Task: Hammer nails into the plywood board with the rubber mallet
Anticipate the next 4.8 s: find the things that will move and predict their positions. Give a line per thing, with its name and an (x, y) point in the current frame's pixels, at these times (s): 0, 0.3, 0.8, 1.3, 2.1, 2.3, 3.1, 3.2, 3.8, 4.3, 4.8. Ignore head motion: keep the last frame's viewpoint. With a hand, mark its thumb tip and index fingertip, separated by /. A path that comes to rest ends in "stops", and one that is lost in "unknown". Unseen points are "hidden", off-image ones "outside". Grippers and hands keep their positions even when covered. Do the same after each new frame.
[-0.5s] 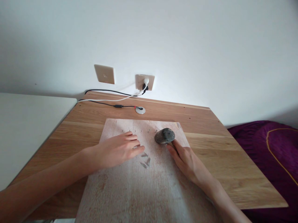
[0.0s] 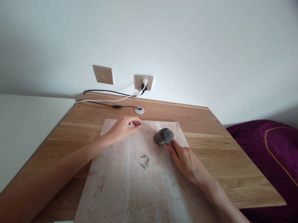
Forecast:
rubber mallet: (164, 136) (164, 136) (164, 136) (164, 136) (152, 121) (147, 126) (156, 114) (153, 118) (148, 126) (152, 122) (153, 122)
left hand: (138, 126)/(141, 126) (140, 129)/(141, 130) (139, 129)/(141, 130) (141, 130)/(141, 130) (140, 131)/(145, 123) stops
right hand: (168, 146)/(167, 150) (168, 146)/(167, 151) (168, 147)/(167, 151) (167, 146)/(168, 151) (155, 131)/(157, 137) (152, 133)/(153, 138) (158, 126)/(163, 135) (155, 129)/(158, 136) (152, 135)/(154, 140) (155, 133)/(158, 140) (155, 132)/(158, 139)

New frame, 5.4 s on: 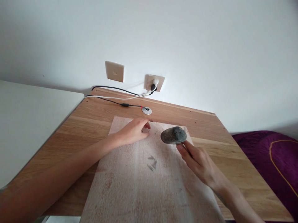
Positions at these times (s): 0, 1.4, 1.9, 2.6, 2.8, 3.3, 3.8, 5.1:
rubber mallet: (174, 136) (172, 140) (171, 140) (171, 140) (172, 139) (172, 140) (164, 133) (157, 121)
small metal nail: hidden (147, 128) (146, 128) (146, 128) (147, 129) (147, 131) (144, 131) (140, 131)
left hand: (147, 132)/(153, 124) (141, 128)/(144, 129) (140, 128)/(143, 131) (140, 128)/(142, 132) (141, 129)/(142, 133) (144, 131)/(145, 131) (142, 131)/(148, 127) (141, 131)/(147, 128)
right hand: (178, 146)/(182, 156) (175, 149)/(178, 157) (175, 150)/(177, 157) (175, 150)/(178, 158) (175, 150)/(178, 158) (175, 150)/(178, 157) (168, 143)/(171, 152) (159, 132)/(160, 140)

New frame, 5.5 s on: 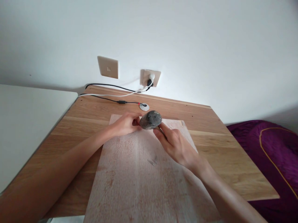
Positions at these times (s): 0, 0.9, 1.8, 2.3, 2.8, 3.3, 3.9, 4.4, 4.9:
rubber mallet: (151, 120) (161, 132) (170, 142) (170, 142) (170, 142) (170, 142) (154, 119) (145, 118) (142, 121)
left hand: (141, 127)/(147, 121) (141, 128)/(147, 119) (160, 162)/(159, 167) (137, 123)/(140, 123) (136, 125)/(139, 127) (136, 126)/(138, 125) (134, 126)/(140, 124) (134, 127)/(140, 121) (134, 127)/(141, 118)
right hand: (155, 131)/(155, 136) (165, 143)/(164, 148) (176, 152)/(172, 155) (177, 152)/(173, 155) (177, 153)/(173, 154) (177, 154)/(174, 156) (158, 130)/(160, 137) (149, 127)/(149, 130) (148, 131)/(149, 137)

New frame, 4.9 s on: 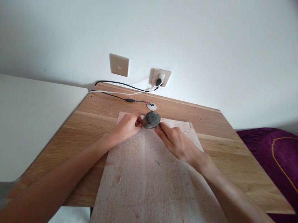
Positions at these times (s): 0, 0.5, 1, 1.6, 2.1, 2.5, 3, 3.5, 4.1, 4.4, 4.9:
rubber mallet: (151, 120) (151, 120) (159, 123) (168, 135) (168, 135) (167, 134) (167, 132) (146, 114) (147, 115) (145, 115) (190, 143)
left hand: (141, 125)/(149, 117) (140, 125)/(147, 120) (140, 125)/(147, 117) (164, 172)/(163, 172) (135, 121)/(136, 121) (136, 124)/(138, 125) (135, 125)/(138, 124) (135, 125)/(139, 119) (135, 125)/(140, 116) stops
right hand: (157, 130)/(157, 136) (156, 129)/(157, 135) (164, 135)/(166, 141) (174, 145)/(173, 151) (174, 145)/(173, 150) (174, 145)/(174, 151) (172, 143)/(175, 150) (149, 124)/(148, 126) (151, 126)/(149, 129) (150, 126)/(151, 130) (198, 159)/(187, 155)

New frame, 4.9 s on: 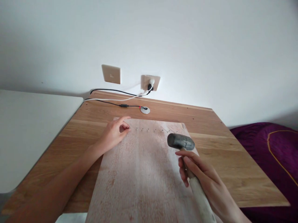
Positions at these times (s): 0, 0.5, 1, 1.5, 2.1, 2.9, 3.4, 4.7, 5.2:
rubber mallet: (181, 142) (180, 152) (249, 155) stops
plywood board: (149, 169) (149, 169) (149, 169) (149, 169) (211, 168) (231, 169) stops
left hand: (129, 129)/(131, 120) (129, 129)/(131, 121) (124, 129)/(125, 120) (118, 141)/(117, 132) (170, 147)/(172, 140) (168, 139)/(169, 140) (164, 130)/(163, 128) (164, 128)/(161, 125) (170, 127)/(170, 126)
right hand: (185, 156)/(177, 154) (172, 164)/(166, 164) (169, 185)/(161, 173) (167, 202)/(159, 194) (236, 215)/(229, 185) (219, 187)/(218, 204) (153, 169)/(153, 177) (153, 170)/(152, 176) (280, 173)/(275, 172)

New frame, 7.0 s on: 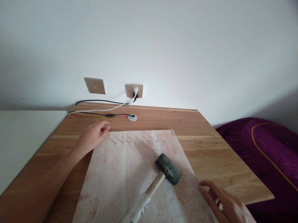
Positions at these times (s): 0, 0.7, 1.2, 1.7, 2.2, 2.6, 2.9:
small metal nail: (165, 141) (165, 141) (165, 141) (166, 141) (165, 140) (166, 139) (151, 154)
left hand: (109, 127)/(109, 127) (114, 144)/(117, 143) (114, 144)/(116, 145) (114, 144)/(114, 146) (114, 143)/(112, 145) (113, 142)/(111, 145) (115, 144)/(117, 144)

